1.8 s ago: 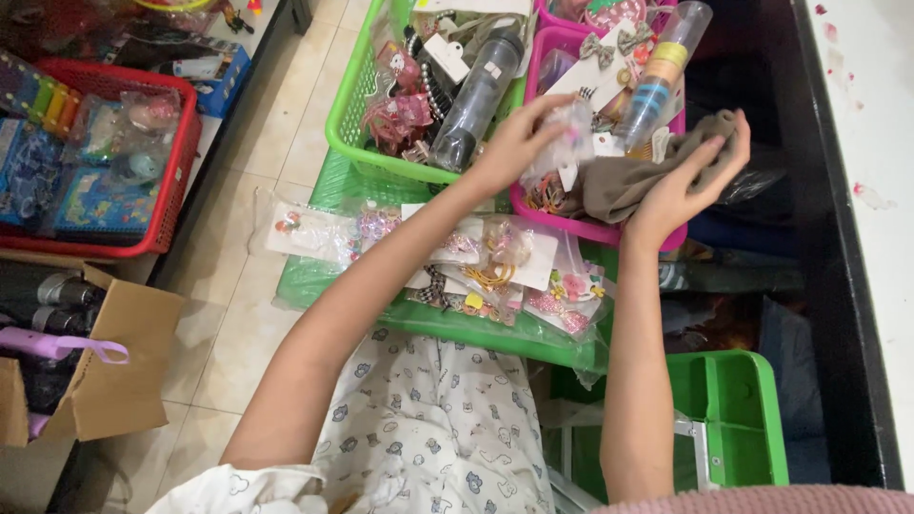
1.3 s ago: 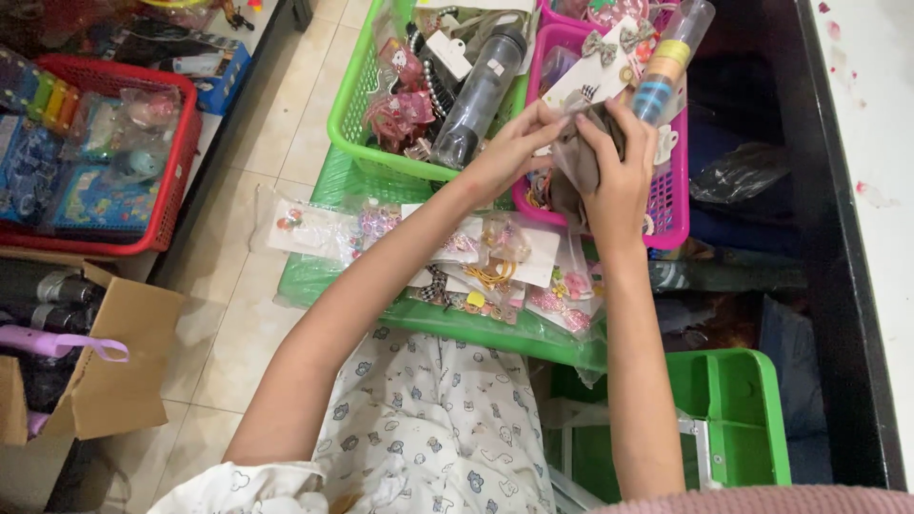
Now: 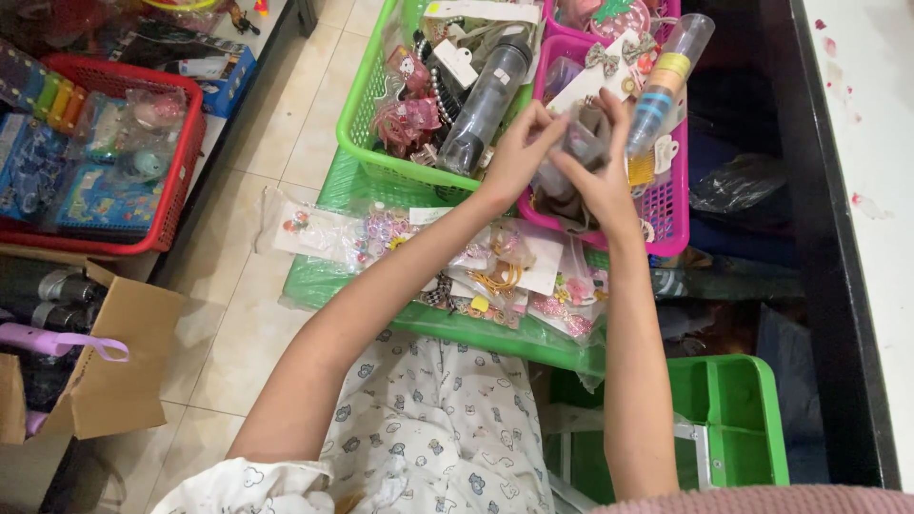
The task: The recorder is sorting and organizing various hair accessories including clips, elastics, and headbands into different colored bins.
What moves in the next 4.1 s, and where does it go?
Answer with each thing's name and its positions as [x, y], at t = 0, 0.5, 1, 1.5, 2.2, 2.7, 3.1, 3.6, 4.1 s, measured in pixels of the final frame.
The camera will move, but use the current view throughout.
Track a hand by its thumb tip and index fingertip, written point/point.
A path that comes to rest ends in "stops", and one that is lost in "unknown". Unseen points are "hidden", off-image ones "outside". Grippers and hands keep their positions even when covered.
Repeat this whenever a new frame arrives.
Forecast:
gray-brown cloth: [574, 193] [567, 205] [569, 197] [569, 204] [575, 160] [600, 164] [588, 171] [650, 178] [662, 184]
clear packet of colorful hair accessories: [574, 150] [578, 151] [605, 131] [618, 125] [583, 66] [560, 210] [554, 262] [579, 286] [579, 286]
left hand: [563, 123]/[552, 134] [566, 127]/[558, 140] [593, 121]/[580, 83] [613, 131]/[601, 165] [564, 81]/[601, 83] [530, 221]/[543, 194] [541, 279]/[534, 241] [570, 184]/[573, 167] [552, 173]/[563, 157]
right hand: [555, 153]/[605, 95] [595, 130]/[578, 139] [574, 149]/[584, 118] [595, 149]/[583, 140] [567, 140]/[580, 95] [644, 120]/[655, 95] [635, 119]/[632, 97] [738, 148]/[756, 124] [752, 154]/[764, 134]

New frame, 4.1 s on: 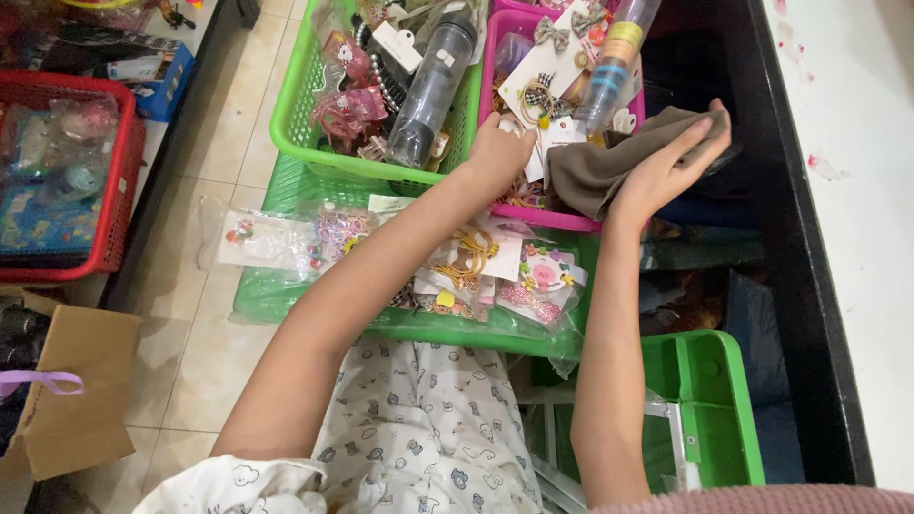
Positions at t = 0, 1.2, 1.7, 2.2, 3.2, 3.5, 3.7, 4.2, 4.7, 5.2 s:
gray-brown cloth: [621, 160] [622, 164] [623, 168] [622, 168] [617, 166] [616, 166] [613, 164] [560, 136] [595, 173] [561, 176]
beige hair ties with yellow beads: [538, 104] hidden hidden hidden [544, 103] [554, 84] [538, 97] [549, 119] [559, 140] [543, 139]
left hand: [515, 156]/[525, 139] [542, 122]/[546, 117] [538, 67]/[514, 50] [549, 106]/[593, 74] [537, 110]/[550, 60] [555, 75]/[558, 35] [546, 69]/[558, 52] [540, 100]/[549, 81] [563, 139]/[572, 105] [556, 119]/[566, 75]
right hand: [705, 124]/[716, 102] [713, 130]/[717, 107] [712, 128]/[714, 105] [712, 125]/[714, 103] [705, 124]/[704, 104] [706, 120]/[705, 100] [701, 121]/[697, 101] [544, 124]/[556, 80] [657, 114]/[647, 116] [552, 137]/[558, 108]

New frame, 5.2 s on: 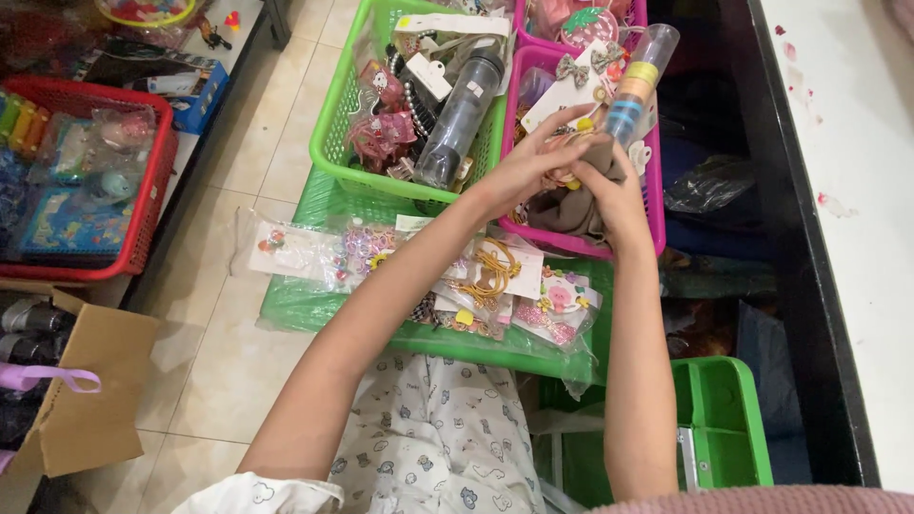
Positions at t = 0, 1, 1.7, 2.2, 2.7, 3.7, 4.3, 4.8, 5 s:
gray-brown cloth: [583, 200] [576, 197] [560, 197] [577, 193] [591, 183] [629, 190] [642, 185] stops
beige hair ties with yellow beads: [567, 164] [555, 145] [550, 139] [533, 132] [548, 215] [501, 264] stops
left hand: [582, 147]/[593, 107] [543, 113]/[555, 95] [530, 99]/[527, 78] [554, 161]/[563, 104] [542, 234]/[551, 213] [533, 231]/[535, 223] [535, 277]/[534, 268] [545, 185]/[551, 169] [541, 189]/[554, 165]
right hand: [576, 163]/[583, 136] [576, 163]/[582, 144] [565, 162]/[571, 118] [612, 137]/[620, 118] [612, 151]/[611, 135] [719, 135]/[710, 121] [737, 147]/[729, 135] [739, 151]/[734, 139] [734, 148]/[726, 137]

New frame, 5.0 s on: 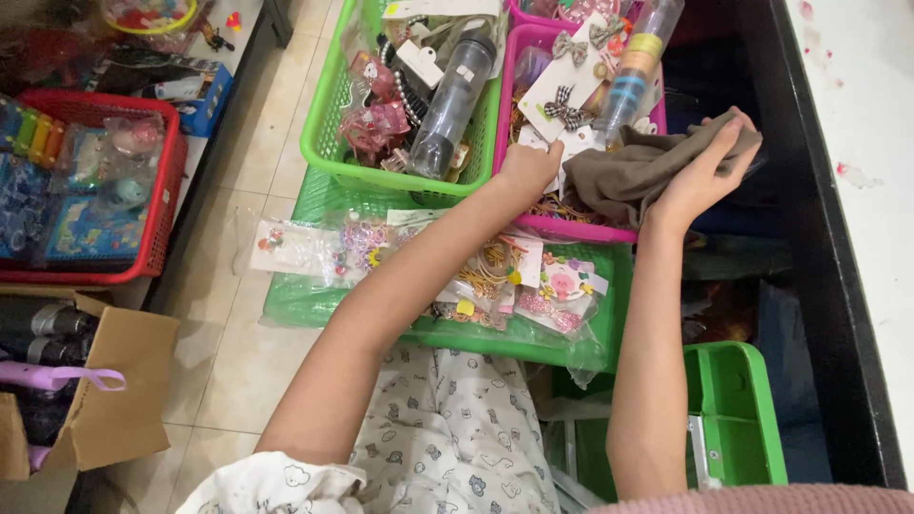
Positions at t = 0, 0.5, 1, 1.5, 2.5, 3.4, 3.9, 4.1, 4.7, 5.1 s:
gray-brown cloth: [640, 171] [636, 172] [621, 171] [577, 180] [583, 192] [581, 183] [585, 182] [583, 188] [598, 147] [577, 158]
yellow and pink hair ties: hidden [547, 173] [548, 156] [540, 163] [549, 175] [553, 154] [558, 154] [557, 149] [558, 142] [535, 102]
left hand: [539, 174]/[551, 150] [547, 145]/[538, 142] [539, 132]/[545, 106] [542, 122]/[562, 88] [595, 125]/[615, 108] [575, 93]/[588, 92] [572, 139]/[577, 145] [554, 103]/[578, 89] [536, 79]/[572, 82] [484, 57]/[511, 26]
right hand: [737, 124]/[730, 112] [720, 116]/[709, 109] [681, 111]/[677, 103] [565, 142]/[572, 119] [610, 128]/[570, 136] [563, 158]/[564, 144] [577, 146]/[575, 139] [575, 156]/[570, 143] [601, 122]/[621, 104] [579, 128]/[587, 114]

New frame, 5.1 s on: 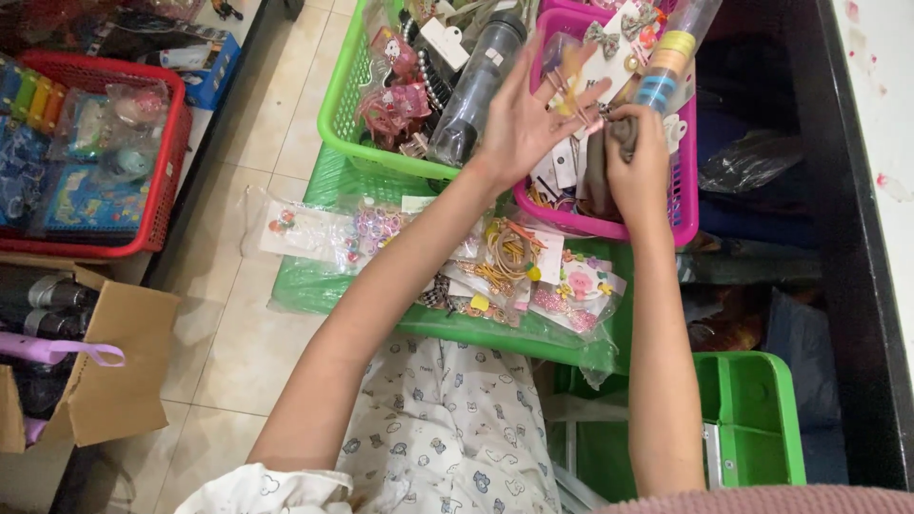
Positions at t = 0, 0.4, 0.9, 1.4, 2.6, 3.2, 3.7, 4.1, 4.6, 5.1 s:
gray-brown cloth: [606, 160] [592, 175] [609, 167] [610, 162] [635, 175] [688, 174] stops
yellow and pink hair ties: [571, 100] [592, 107] [567, 142] [538, 195] [517, 244] stops
orange hair ties with colorful charms: hidden hidden hidden hidden hidden hidden hidden hidden [585, 194] [595, 144]
left hand: [520, 50]/[548, 18] [583, 78]/[601, 37] [582, 149]/[589, 123] [537, 181]/[565, 126] [548, 195]/[556, 189] [551, 193]/[555, 182] [584, 194]/[585, 173] [562, 201]/[566, 205] [584, 191]/[577, 182] [606, 130]/[612, 120]
right hand: [610, 128]/[620, 115] [592, 138]/[598, 122] [634, 116]/[630, 126] [635, 114]/[631, 124] [712, 121]/[698, 124] [804, 165]/[786, 150] [806, 166]/[788, 149] [798, 163]/[781, 149] [797, 161]/[780, 145] [793, 158]/[775, 144]

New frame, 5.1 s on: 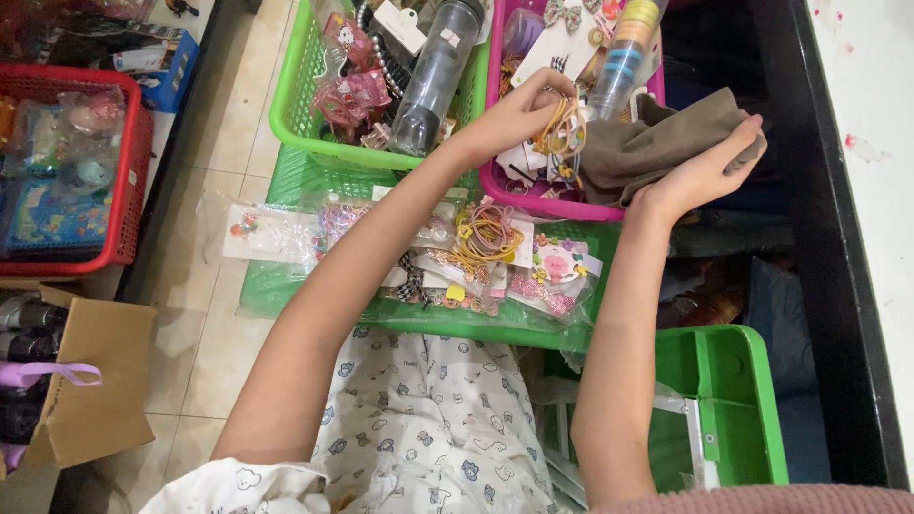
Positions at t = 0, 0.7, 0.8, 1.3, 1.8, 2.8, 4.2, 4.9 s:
gray-brown cloth: [654, 147] [638, 148] [626, 148] [559, 170] [578, 158] [561, 162] [569, 155] [567, 156]
orange hair ties with colorful charms: [558, 126] [531, 103] [530, 101] [526, 98] [552, 105] [541, 101] [566, 108] [553, 102]
left hand: [567, 110]/[574, 99] [542, 77]/[552, 67] [542, 71]/[552, 61] [528, 62]/[543, 47] [550, 99]/[540, 65] [539, 84]/[532, 66] [555, 105]/[560, 86] [563, 122]/[557, 74]
right hand: [758, 125]/[741, 112] [732, 114]/[718, 107] [711, 101]/[695, 103] [546, 141]/[542, 143] [596, 103]/[587, 108] [550, 125]/[563, 94] [578, 110]/[583, 93] [573, 116]/[578, 105]

